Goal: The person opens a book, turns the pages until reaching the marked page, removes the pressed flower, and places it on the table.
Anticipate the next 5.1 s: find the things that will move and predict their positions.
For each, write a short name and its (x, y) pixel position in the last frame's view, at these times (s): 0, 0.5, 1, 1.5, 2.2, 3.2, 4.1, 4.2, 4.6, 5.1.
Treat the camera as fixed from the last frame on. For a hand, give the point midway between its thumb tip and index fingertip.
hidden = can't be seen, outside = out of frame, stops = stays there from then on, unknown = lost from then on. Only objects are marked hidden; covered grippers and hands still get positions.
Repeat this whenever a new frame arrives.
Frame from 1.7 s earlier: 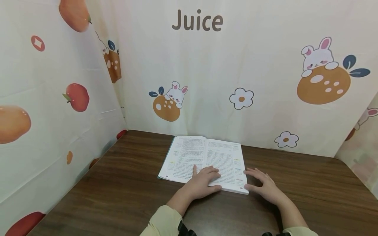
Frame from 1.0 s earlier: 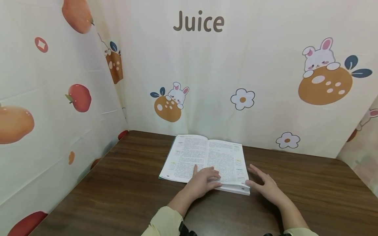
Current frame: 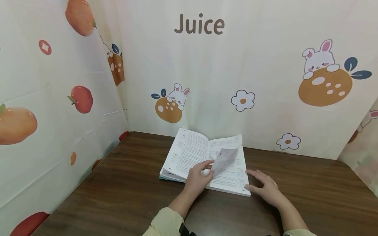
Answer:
left hand: (214, 167) (194, 157) (175, 156) (166, 171) (167, 172) (224, 186) (222, 187) (222, 186) (219, 183) (215, 171)

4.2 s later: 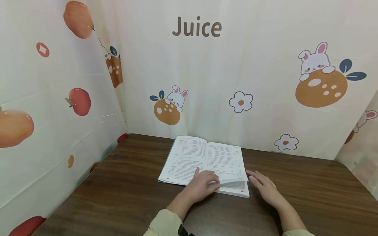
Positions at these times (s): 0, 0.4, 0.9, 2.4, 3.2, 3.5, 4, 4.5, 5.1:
left hand: (220, 187) (218, 184) (214, 172) (166, 166) (187, 168) (208, 173) (216, 182) (219, 186) (222, 191)

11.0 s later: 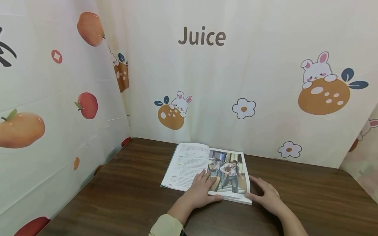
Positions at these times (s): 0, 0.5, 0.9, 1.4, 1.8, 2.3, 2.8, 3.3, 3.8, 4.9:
left hand: (220, 188) (219, 191) (218, 183) (213, 172) (202, 169) (203, 169) (215, 187) (221, 189) unknown

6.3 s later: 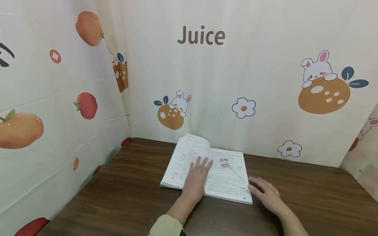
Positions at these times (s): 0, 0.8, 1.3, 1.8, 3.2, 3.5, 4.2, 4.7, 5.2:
paperback book: (208, 170) (208, 170) (208, 170) (208, 170) (208, 170) (208, 170) (208, 171) (208, 171) (226, 172)
pressed pink flower: (228, 167) (228, 166) (228, 166) (225, 170) (260, 169) (261, 173) stops

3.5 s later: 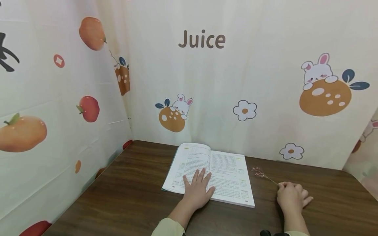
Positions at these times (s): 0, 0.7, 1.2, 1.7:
paperback book: (210, 173) (209, 173) (210, 173) (227, 175)
left hand: (213, 181) (175, 166) (174, 160) (218, 181)
right hand: (283, 187) (253, 181) (253, 182) (260, 181)

